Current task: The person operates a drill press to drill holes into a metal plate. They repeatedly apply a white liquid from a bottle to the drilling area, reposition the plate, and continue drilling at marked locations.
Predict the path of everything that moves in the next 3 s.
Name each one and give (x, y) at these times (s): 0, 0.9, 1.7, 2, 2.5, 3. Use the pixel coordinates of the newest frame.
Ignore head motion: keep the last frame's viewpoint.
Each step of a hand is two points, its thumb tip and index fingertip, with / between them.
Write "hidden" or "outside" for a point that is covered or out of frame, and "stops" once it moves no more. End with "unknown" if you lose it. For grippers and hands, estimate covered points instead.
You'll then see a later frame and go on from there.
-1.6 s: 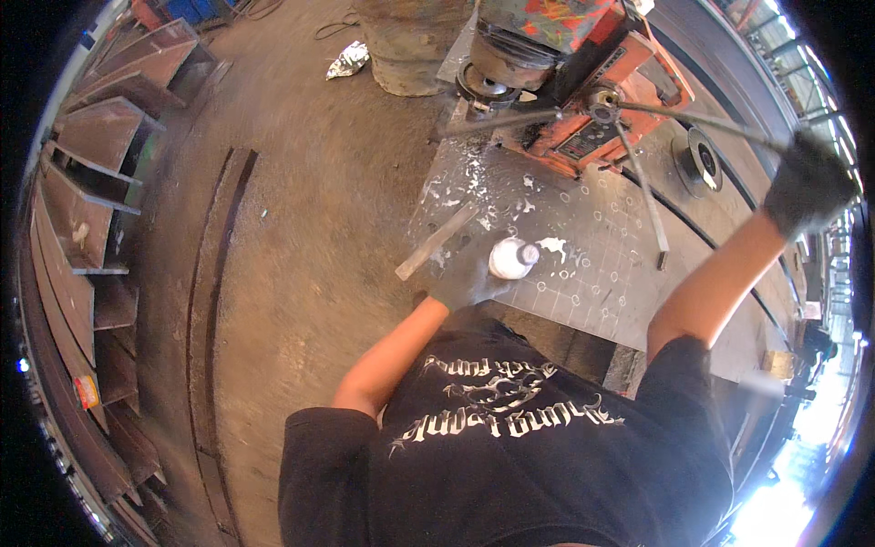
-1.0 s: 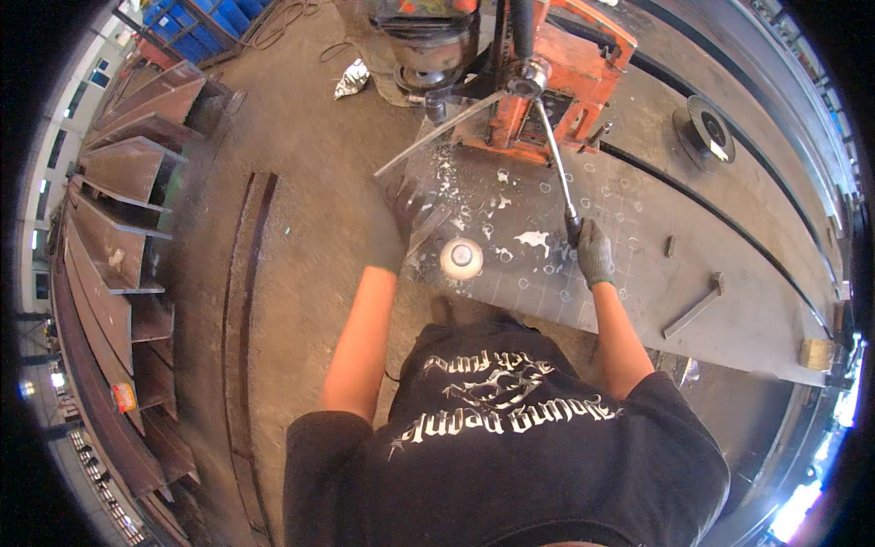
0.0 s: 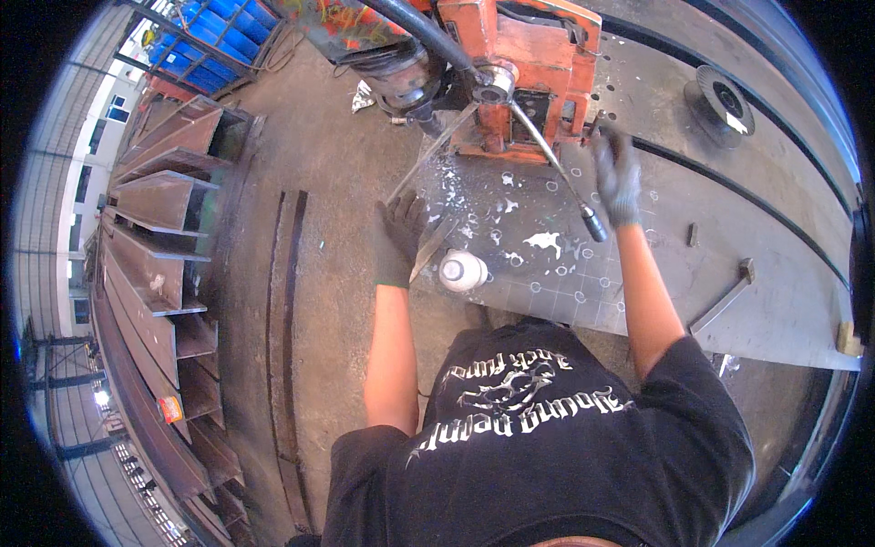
flat metal bar: (432, 246) (368, 171) (401, 181) (424, 200) (396, 187) (446, 234)
left hand: (374, 205)/(397, 194) (390, 177)/(399, 179) (407, 190)/(409, 198) (423, 212)/(418, 211) (407, 195)/(401, 200) (409, 244)/(400, 236)
right hand: (595, 141)/(596, 131) (517, 193)/(526, 197) (519, 192)/(528, 195) (520, 193)/(529, 192) (538, 195)/(547, 192) (632, 189)/(655, 199)

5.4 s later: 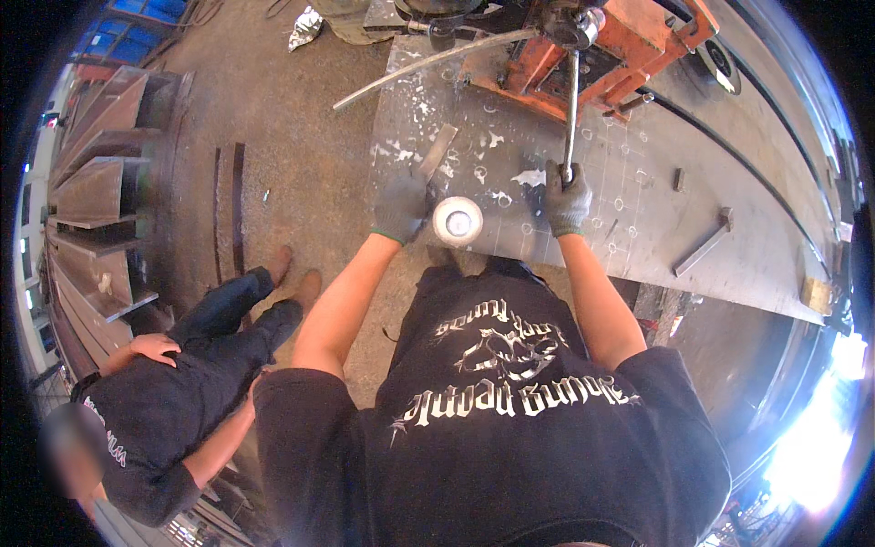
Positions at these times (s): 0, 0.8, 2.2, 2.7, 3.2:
flat metal bar: (433, 156) (361, 113) (406, 157) stops
orange drill press with three-spoke feed handle: (581, 34) (584, 30) (549, 58) (552, 60) (608, 60)
left hand: (425, 184)/(419, 177) (362, 125)/(356, 130) unknown
right hand: (548, 164)/(559, 173) (613, 158)/(627, 166) (647, 148)/(660, 152) (661, 144)/(674, 145) (656, 142)/(665, 150)

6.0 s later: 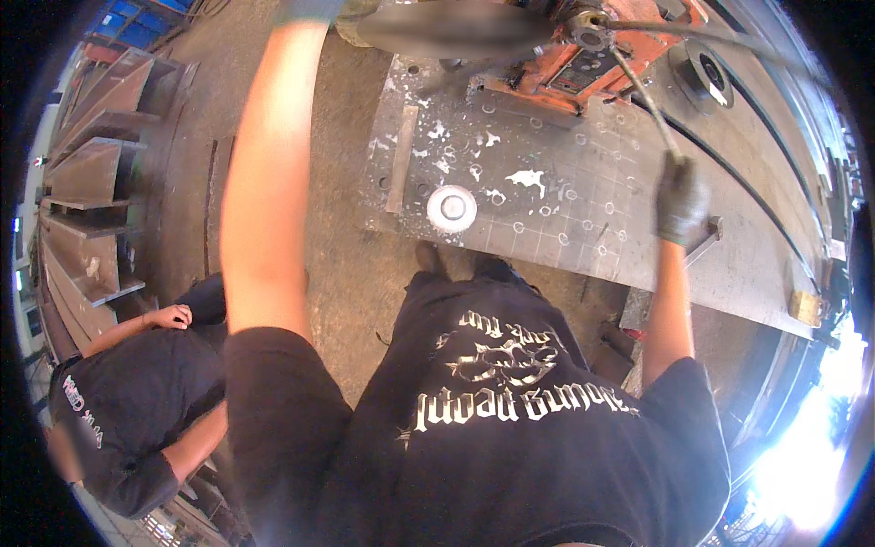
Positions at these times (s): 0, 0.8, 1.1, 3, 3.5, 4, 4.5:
orange drill press with three-spoke feed handle: (582, 41) (570, 68) (587, 61) hidden hidden (580, 56) (574, 77)
right hand: (668, 153)/(676, 163) (376, 108)/(371, 126) (429, 124)/(428, 137) unknown

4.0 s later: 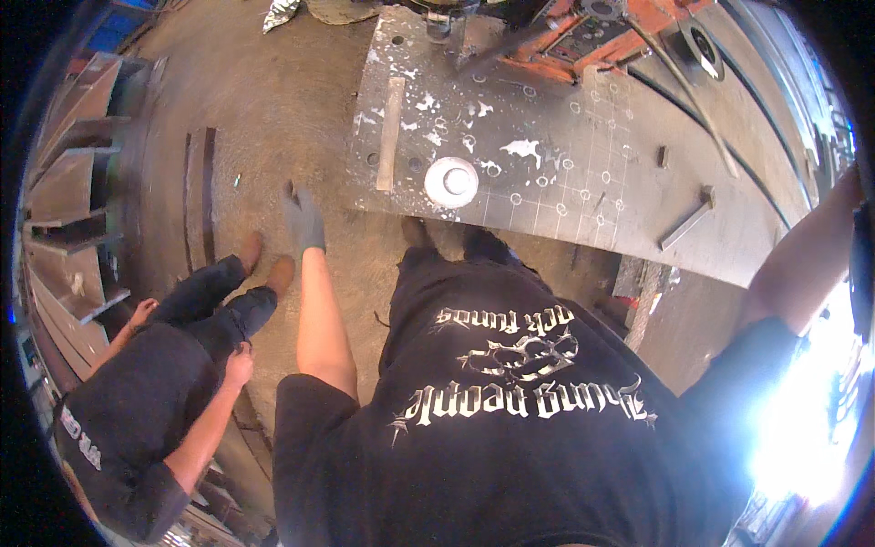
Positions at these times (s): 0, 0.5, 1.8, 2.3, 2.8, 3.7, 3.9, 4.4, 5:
orange drill press with three-spoke feed handle: (581, 27) (572, 48) (552, 45) (570, 34) outside (597, 5) (620, 16) (674, 47) (688, 60)
left hand: (302, 186)/(287, 182) (420, 98)/(412, 78) (318, 251)/(314, 257) (342, 223)/(322, 223) (456, 188)/(399, 163) (463, 163)/(445, 141) (456, 154)/(431, 137) (455, 162)/(415, 133) (455, 156)/(415, 124)
right hand: (818, 99)/(811, 84) (535, 150)/(542, 137) (650, 171)/(660, 160) unknown

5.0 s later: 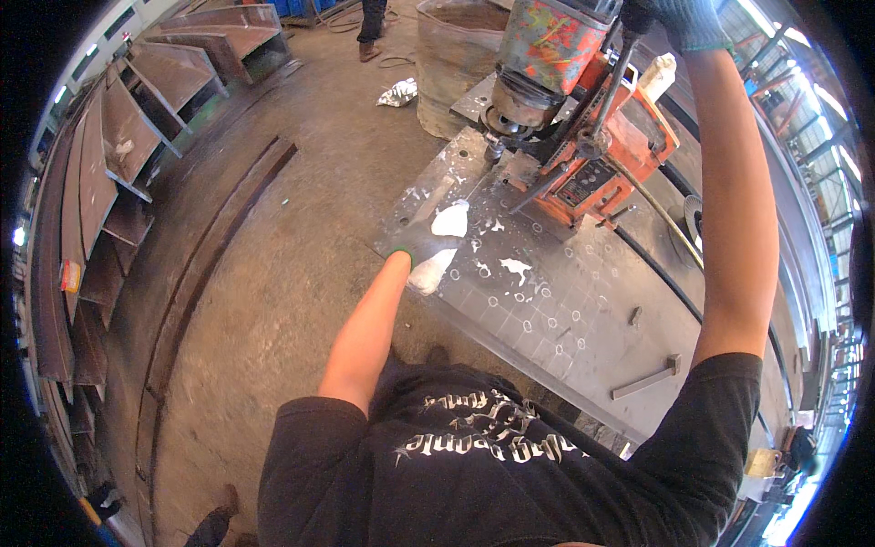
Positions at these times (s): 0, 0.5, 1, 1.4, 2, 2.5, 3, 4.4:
white plastic bottle: (440, 246) (446, 251) (479, 249) (481, 265) stops
left hand: (460, 245)/(443, 215) (467, 243)/(448, 220) (497, 264)/(476, 230) (495, 286)/(476, 242) (491, 276)/(470, 242) (486, 256)/(482, 240) (485, 253)/(482, 245) (493, 263)/(477, 239)

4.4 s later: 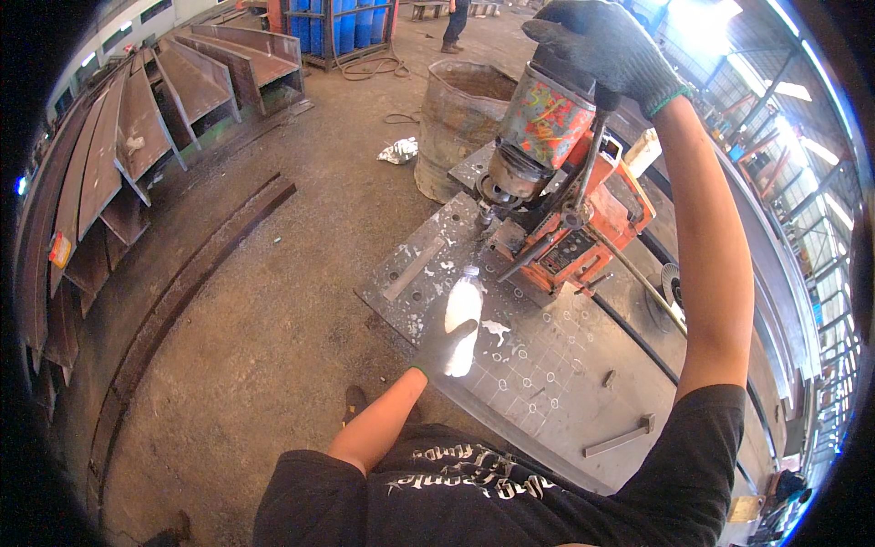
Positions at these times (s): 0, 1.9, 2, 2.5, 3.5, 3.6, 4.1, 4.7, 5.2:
left hand: (476, 322)/(462, 299) (478, 328)/(460, 300) (486, 333)/(467, 298) (482, 345)/(458, 300) (458, 322)/(459, 319) (461, 322)/(465, 323) (472, 318)/(480, 329) (470, 313)/(479, 323) (474, 319)/(464, 306)
right hand: (539, 25)/(553, 24) (528, 23)/(544, 23) (529, 20)/(546, 21) (523, 21)/(542, 21) (521, 22)/(542, 21) (519, 22)/(540, 21) (519, 24)/(536, 20) (517, 19)/(534, 16) (508, 8)/(527, 9)

